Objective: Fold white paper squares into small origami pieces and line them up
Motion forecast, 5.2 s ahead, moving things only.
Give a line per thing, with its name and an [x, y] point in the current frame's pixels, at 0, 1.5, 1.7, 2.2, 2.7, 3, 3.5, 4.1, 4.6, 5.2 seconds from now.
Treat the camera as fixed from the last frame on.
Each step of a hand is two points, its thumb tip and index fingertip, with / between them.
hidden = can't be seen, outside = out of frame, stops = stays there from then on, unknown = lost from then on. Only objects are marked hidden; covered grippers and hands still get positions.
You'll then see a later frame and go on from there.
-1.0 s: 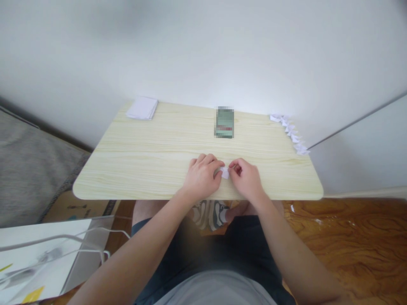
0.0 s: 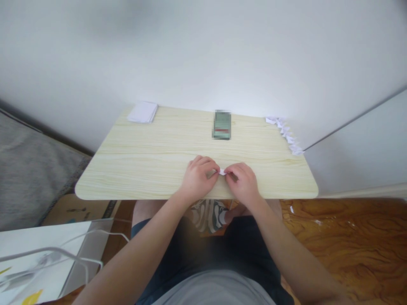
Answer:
small white folded origami paper: [222, 172] [221, 172] [221, 173] [221, 173] [219, 173] [219, 169] [221, 147] [216, 133] [217, 134] [214, 131]
left hand: [217, 173]/[220, 173] [217, 173]/[215, 174] [215, 173]/[217, 173] [215, 173]/[218, 174] [216, 175]/[218, 173] [217, 172]/[218, 169] [217, 146]/[218, 149] [213, 132]/[213, 134] [214, 133]/[214, 135] [214, 132]/[214, 131]
right hand: [229, 174]/[225, 174] [226, 174]/[229, 176] [228, 175]/[229, 174] [229, 174]/[226, 174] [224, 175]/[221, 172] [225, 170]/[221, 168] [219, 149]/[218, 151] [213, 135]/[213, 139] [215, 138]/[215, 140] [218, 132]/[218, 135]

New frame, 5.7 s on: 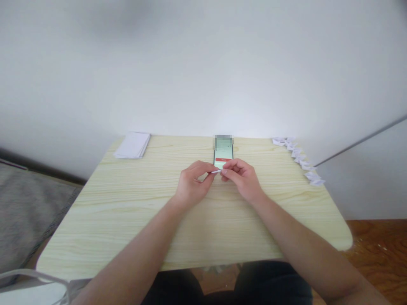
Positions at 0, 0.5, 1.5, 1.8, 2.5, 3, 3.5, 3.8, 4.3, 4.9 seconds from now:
small white folded origami paper: [218, 171] [222, 174] [220, 169] [220, 169] [218, 174] [218, 179] stops
left hand: [215, 174]/[219, 171] [216, 176]/[223, 172] [223, 175]/[219, 166] [223, 177]/[220, 164] [215, 175]/[215, 176] [216, 180]/[218, 180] stops
right hand: [223, 171]/[225, 169] [225, 173]/[225, 168] [224, 172]/[223, 170] [224, 170]/[222, 173] [220, 175]/[218, 176] [221, 179]/[219, 178] stops

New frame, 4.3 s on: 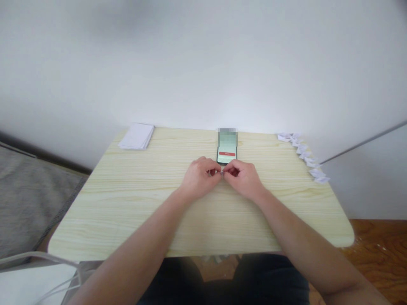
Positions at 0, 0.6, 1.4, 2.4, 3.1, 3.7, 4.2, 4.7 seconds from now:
left hand: [219, 174]/[222, 175] [218, 174]/[222, 174] [217, 171]/[221, 173] [217, 165]/[219, 165] [218, 162]/[217, 162] [222, 168]/[220, 166] [222, 168]/[219, 167] [223, 168]/[221, 170]
right hand: [226, 174]/[224, 174] [224, 174]/[224, 174] [228, 171]/[227, 167] [226, 173]/[223, 168] [226, 166]/[230, 166] [224, 169]/[224, 168] [224, 168]/[225, 173] [224, 169]/[225, 174]

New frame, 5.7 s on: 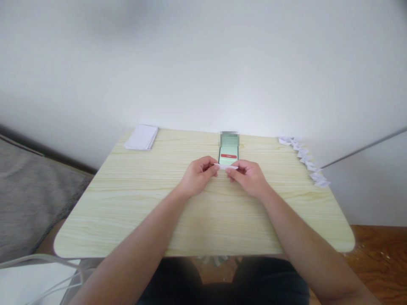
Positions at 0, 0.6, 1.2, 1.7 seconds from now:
right hand: [228, 170]/[229, 174] [229, 169]/[229, 175] [228, 170]/[229, 172] [236, 164]/[235, 166]

